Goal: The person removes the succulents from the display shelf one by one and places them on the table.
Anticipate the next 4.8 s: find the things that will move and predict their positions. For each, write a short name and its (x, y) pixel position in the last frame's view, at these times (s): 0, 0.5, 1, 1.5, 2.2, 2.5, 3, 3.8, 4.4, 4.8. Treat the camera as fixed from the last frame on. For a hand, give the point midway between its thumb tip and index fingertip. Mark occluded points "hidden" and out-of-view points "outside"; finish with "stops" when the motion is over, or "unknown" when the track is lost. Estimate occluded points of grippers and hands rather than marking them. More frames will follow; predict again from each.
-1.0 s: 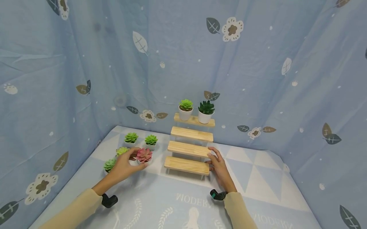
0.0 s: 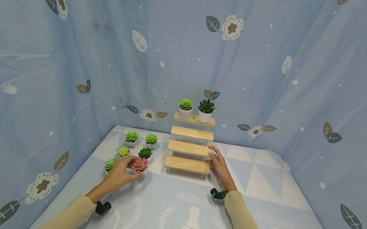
left hand: (140, 166) (137, 169) (136, 171) (135, 173) (135, 166) (139, 158) (155, 142) (174, 122) (179, 113) (181, 109)

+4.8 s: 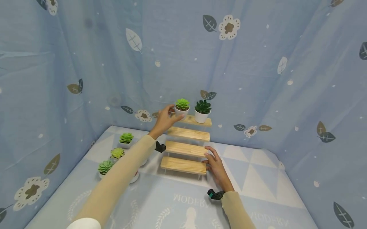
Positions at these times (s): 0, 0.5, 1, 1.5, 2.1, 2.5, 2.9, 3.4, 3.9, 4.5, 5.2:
bright green succulent in white pot: (182, 108) (182, 108) (180, 109) (177, 110) (173, 113) (171, 118) (167, 124) (163, 133) (159, 143) (156, 156) (153, 168)
left hand: (178, 110) (180, 108) (179, 109) (176, 112) (172, 114) (169, 120) (166, 126) (159, 134) (157, 145) (153, 157) (150, 168)

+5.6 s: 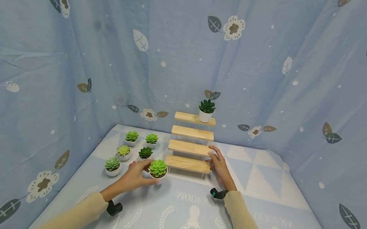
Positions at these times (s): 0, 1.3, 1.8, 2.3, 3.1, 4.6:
bright green succulent in white pot: (158, 170) (158, 180) stops
left hand: (156, 171) (157, 180) (156, 179) (157, 166) (175, 147) (197, 114)

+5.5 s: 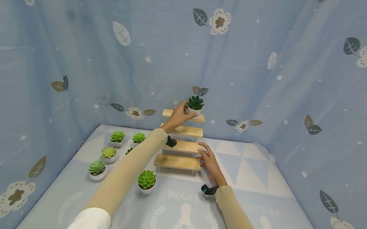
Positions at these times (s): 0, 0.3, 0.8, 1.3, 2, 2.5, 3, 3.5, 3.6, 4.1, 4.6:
dark green succulent in white pot: (195, 106) (195, 107) (197, 108) (196, 108) (190, 113) (189, 119) (185, 125) (184, 134) (183, 135) (178, 143) (177, 151)
left hand: (191, 106) (193, 105) (197, 110) (195, 111) (190, 114) (188, 118) (185, 126) (182, 134) (181, 135) (177, 143) (176, 150)

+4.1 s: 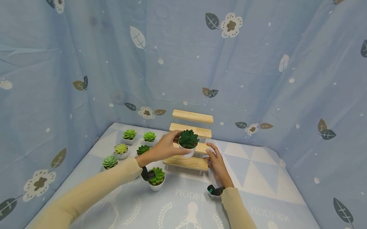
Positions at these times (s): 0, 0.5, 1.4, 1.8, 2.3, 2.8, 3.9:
dark green succulent in white pot: (188, 142) (186, 149) (186, 164) (186, 168) (185, 172) (185, 177) (185, 182)
left hand: (187, 141) (185, 149) (186, 164) (185, 169) (184, 174) (183, 179) (184, 184)

